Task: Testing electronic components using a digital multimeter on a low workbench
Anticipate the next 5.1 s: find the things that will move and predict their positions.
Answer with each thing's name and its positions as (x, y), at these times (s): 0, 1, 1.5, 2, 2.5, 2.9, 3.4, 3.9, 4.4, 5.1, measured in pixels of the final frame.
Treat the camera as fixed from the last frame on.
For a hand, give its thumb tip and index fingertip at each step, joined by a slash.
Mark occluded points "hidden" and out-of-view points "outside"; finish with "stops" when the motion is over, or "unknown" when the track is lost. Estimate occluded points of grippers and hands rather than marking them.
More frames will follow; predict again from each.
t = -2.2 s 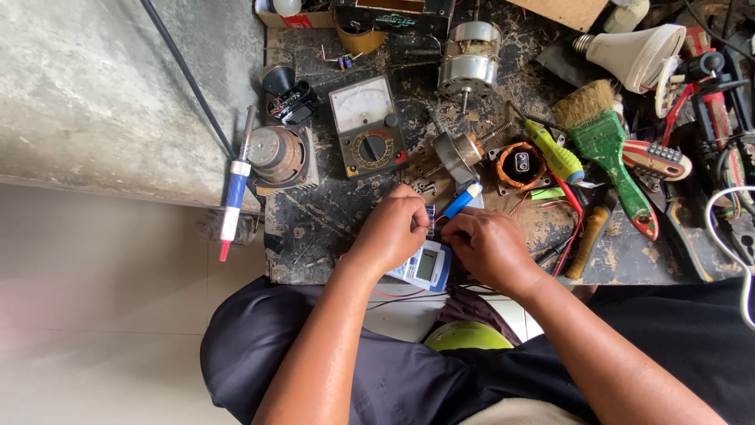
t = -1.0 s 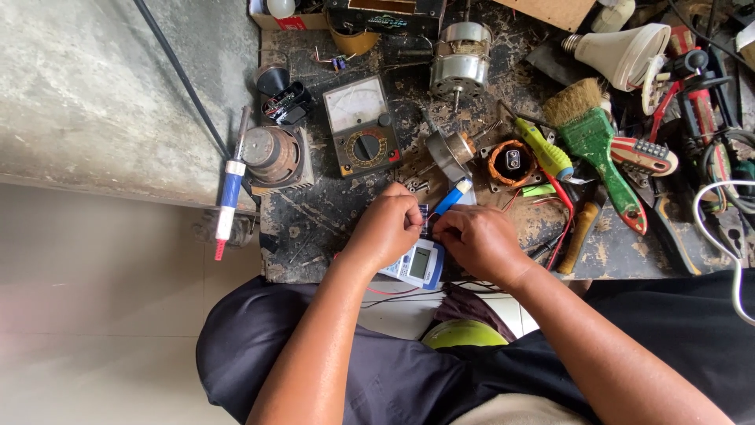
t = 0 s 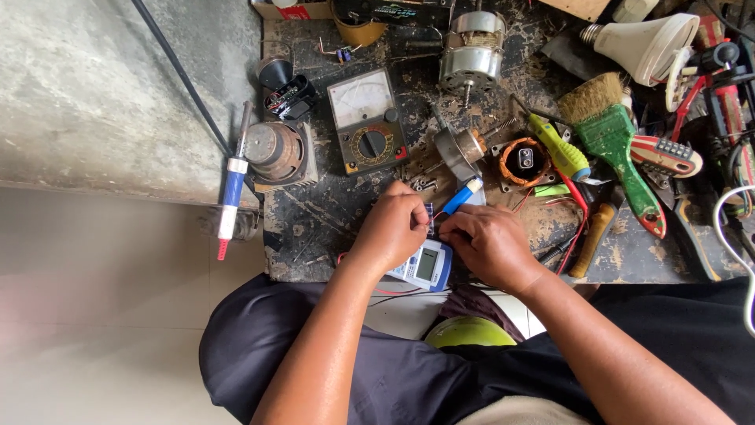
thin black test lead: (396, 297) (396, 297) (396, 298) (400, 299) (405, 295) (406, 293) (406, 292) (407, 292) (416, 290) (415, 289)
right hand: (448, 238)/(448, 236) (445, 239)/(444, 234) (447, 242)/(446, 235) (448, 235)/(451, 231) (449, 235)/(444, 229) (446, 230)/(442, 230) (439, 224)/(442, 227) stops

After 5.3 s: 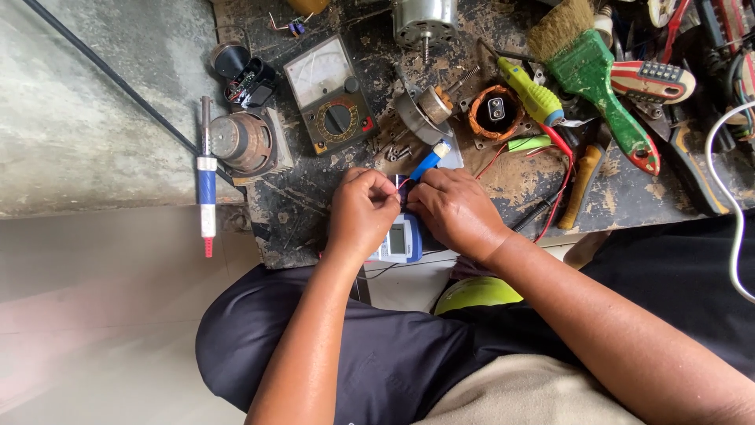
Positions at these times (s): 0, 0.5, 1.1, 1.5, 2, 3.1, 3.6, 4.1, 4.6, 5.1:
blue cylindrical battery with wires: (427, 163) (421, 167) (409, 173) (406, 177) (404, 174) (393, 181) stops
thin red test lead: (374, 262) (390, 202) (382, 206) (383, 209) (385, 207) (385, 204) hidden hidden hidden hidden
thin black test lead: (389, 267) (386, 268) (376, 271) (368, 274) (363, 275) (377, 279) stops
left hand: (396, 201)/(393, 197) (389, 206)/(388, 203) (377, 217)/(378, 212) (378, 218)/(378, 216) (380, 216)/(377, 218) (370, 213)/(369, 222) (368, 214)/(370, 224) (370, 214)/(371, 223) stops
right hand: (409, 201)/(418, 200) (408, 203)/(417, 202) (410, 205)/(415, 196) (415, 216)/(414, 206) (407, 215)/(408, 209) stops

